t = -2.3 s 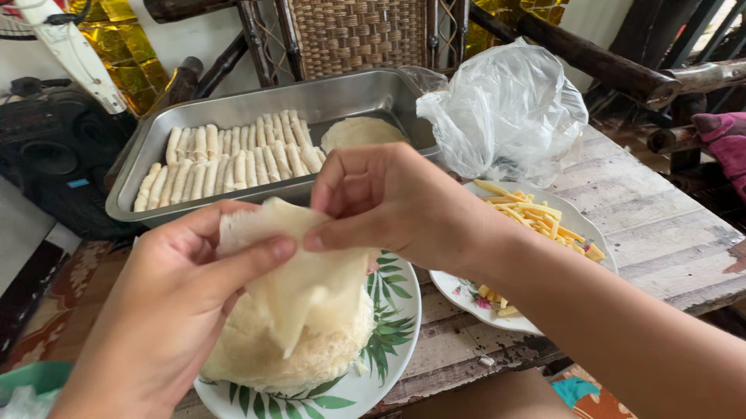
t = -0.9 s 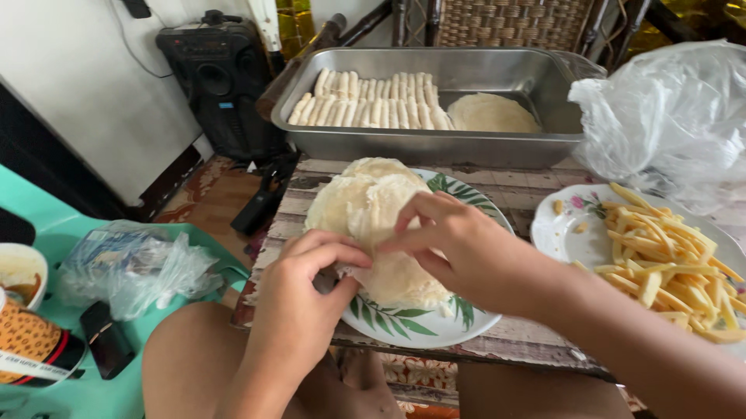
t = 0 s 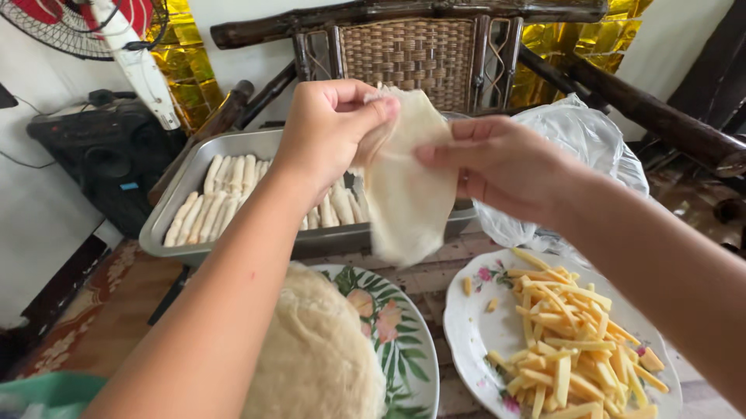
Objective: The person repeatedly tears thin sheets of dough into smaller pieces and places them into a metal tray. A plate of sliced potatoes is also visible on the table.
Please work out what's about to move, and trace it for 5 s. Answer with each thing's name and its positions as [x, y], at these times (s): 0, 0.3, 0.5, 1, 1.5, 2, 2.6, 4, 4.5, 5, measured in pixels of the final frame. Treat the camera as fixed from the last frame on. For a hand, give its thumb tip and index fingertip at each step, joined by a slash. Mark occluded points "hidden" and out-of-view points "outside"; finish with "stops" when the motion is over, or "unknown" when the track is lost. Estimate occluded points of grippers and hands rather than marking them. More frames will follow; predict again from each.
thin round dough sheet: [406, 175] [413, 133] [405, 158] [404, 188] [397, 211] stops
thin round dough sheet: [315, 349] [315, 349] [315, 349] [315, 349] [315, 349] [315, 349] [286, 331] [304, 341] [323, 337] [322, 336]
left hand: [393, 101]/[393, 108] [394, 91]/[394, 98] [388, 110]/[388, 115] [393, 201]/[392, 191] [394, 401]/[358, 328] outside/[356, 376] outside [351, 382]/[347, 377] [333, 363]/[331, 364] [324, 377]/[316, 370]
right hand: [426, 148]/[410, 148] [433, 108]/[422, 114] [431, 136]/[420, 141] [430, 206]/[432, 197] [347, 344]/[344, 323] [365, 348]/[358, 327] [366, 357]/[358, 332] [379, 336]/[346, 360] [367, 367]/[354, 384] [365, 365]/[357, 371]

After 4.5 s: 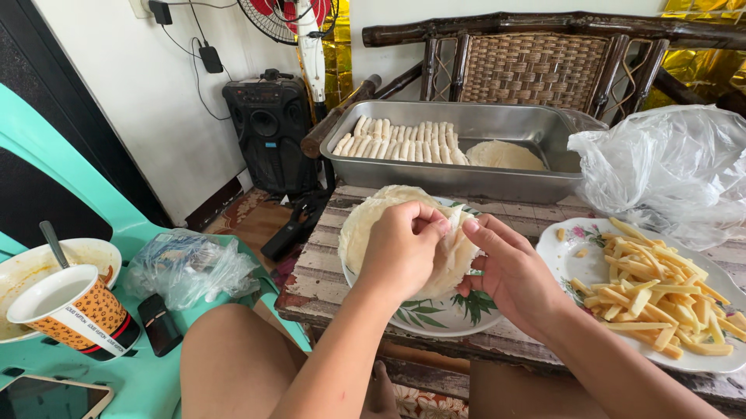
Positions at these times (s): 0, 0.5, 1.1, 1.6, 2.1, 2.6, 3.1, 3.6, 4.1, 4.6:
thin round dough sheet: [420, 244] [420, 244] [419, 247] [418, 245] [415, 242] [415, 241] [408, 239] [380, 238] [359, 235] [361, 238]
left hand: [447, 223]/[442, 230] [441, 227]/[436, 222] [448, 231]/[440, 224] [444, 232]/[437, 228] [450, 236]/[447, 244] [423, 236]/[430, 245] [410, 237]/[403, 220] [344, 223]/[347, 212] [316, 214]/[315, 212] [363, 215]/[346, 221]
right hand: [475, 222]/[461, 237] [473, 223]/[462, 234] [454, 236]/[453, 239] [467, 239]/[462, 241] [469, 242]/[464, 233] [460, 243]/[453, 245] [453, 250]/[448, 245] [451, 255]/[446, 254] stops

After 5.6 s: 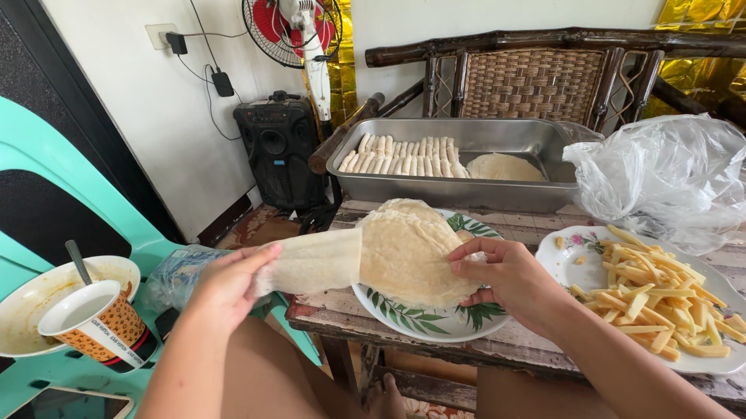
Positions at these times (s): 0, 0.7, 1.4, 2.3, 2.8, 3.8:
thin round dough sheet: [315, 261] [380, 241] [495, 156] [504, 168] stops
thin round dough sheet: [414, 256] [414, 256] [414, 256] [414, 256] [414, 256] [394, 251]
left hand: [272, 247]/[271, 250] [368, 192]/[380, 173] [466, 118]/[475, 101] [482, 184]/[496, 189] [470, 157]/[474, 155] [482, 293]/[457, 249]
right hand: [455, 263]/[449, 265] [403, 170]/[388, 176] [531, 113]/[514, 115] [551, 182]/[534, 183] [523, 162]/[514, 161] [489, 256]/[479, 254]

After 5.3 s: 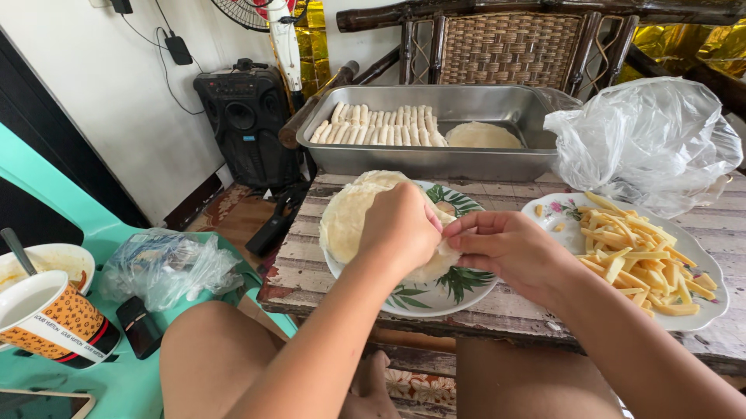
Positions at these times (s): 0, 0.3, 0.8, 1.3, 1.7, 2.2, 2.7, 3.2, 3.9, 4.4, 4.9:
thin round dough sheet: [385, 230] [386, 230] [381, 230] [381, 230] [390, 230] [385, 214] [332, 187] [306, 128] [438, 105] [475, 137] [482, 136]
left hand: [431, 228]/[436, 234] [427, 228]/[417, 224] [411, 232]/[413, 227] [404, 241]/[407, 236] [395, 232]/[409, 236] [360, 202]/[392, 208] [302, 160]/[319, 152] [301, 101]/[331, 88] [420, 54]/[425, 54] [446, 145]/[458, 148] [441, 222]/[437, 217]
right hand: [457, 239]/[448, 236] [459, 231]/[449, 235] [452, 252]/[445, 250] [446, 251]/[440, 247] [438, 246]/[434, 242] [440, 255]/[427, 240] [439, 254]/[428, 240] [416, 122]/[419, 110] [474, 55]/[464, 60] [518, 148]/[501, 153] [465, 191]/[462, 196]

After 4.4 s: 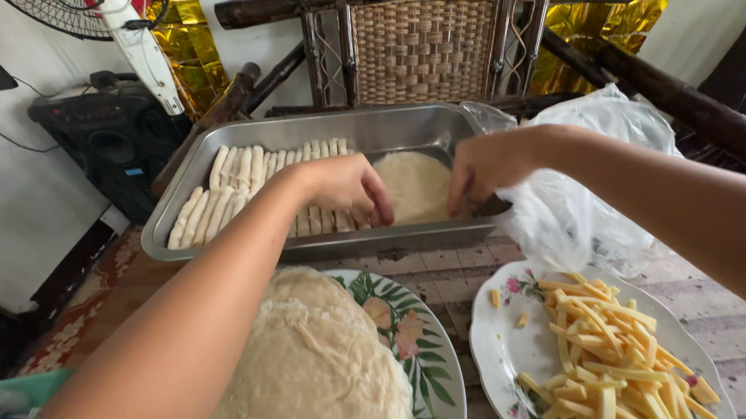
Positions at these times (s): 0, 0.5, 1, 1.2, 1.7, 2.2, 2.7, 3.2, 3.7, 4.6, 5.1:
thin round dough sheet: [410, 189] [423, 215] stops
thin round dough sheet: [315, 349] [315, 349] [298, 354] [301, 356] [306, 369] [324, 373] [318, 348] [319, 359] [319, 359] [311, 376] [257, 384]
left hand: [374, 207]/[390, 208] [379, 376]/[372, 360] outside outside outside/[372, 410] [353, 406]/[348, 401] [297, 345]/[294, 342] [359, 341]/[351, 338] [349, 350]/[338, 349] [324, 366]/[321, 355] [226, 386]/[219, 372]
right hand: [465, 202]/[445, 208] [406, 315]/[403, 312] [402, 379]/[404, 374] [411, 367]/[410, 366] [405, 393]/[399, 393] [396, 410]/[417, 387] outside/[363, 385] [397, 395]/[394, 365] [389, 366]/[375, 349] [362, 366]/[343, 345] [367, 363]/[345, 342]

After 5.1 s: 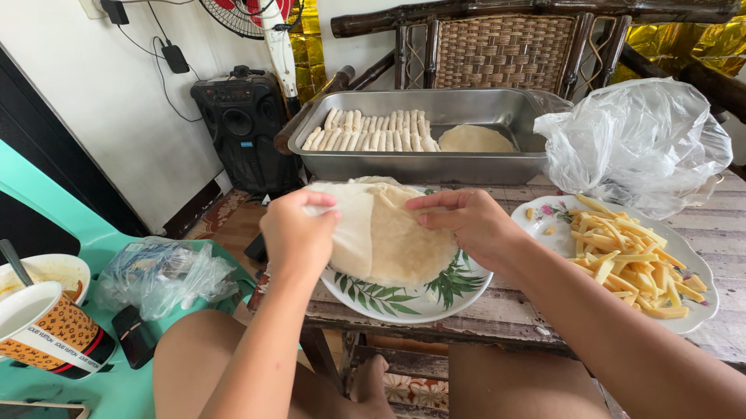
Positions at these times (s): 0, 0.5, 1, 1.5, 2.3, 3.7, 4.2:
thin round dough sheet: [347, 227] [312, 232] [308, 202] [287, 179] [424, 148] [468, 133] [468, 133]
left hand: [335, 212]/[331, 204] [287, 218]/[281, 206] [292, 173]/[294, 164] [272, 141]/[275, 133] [418, 93]/[429, 77] [438, 251]/[421, 222] [432, 278]/[427, 250]
right hand: [422, 219]/[408, 209] [420, 218]/[406, 210] [426, 220]/[413, 211] [431, 224]/[418, 216] [449, 88]/[436, 98] [448, 208]/[452, 220] [457, 248]/[450, 250]

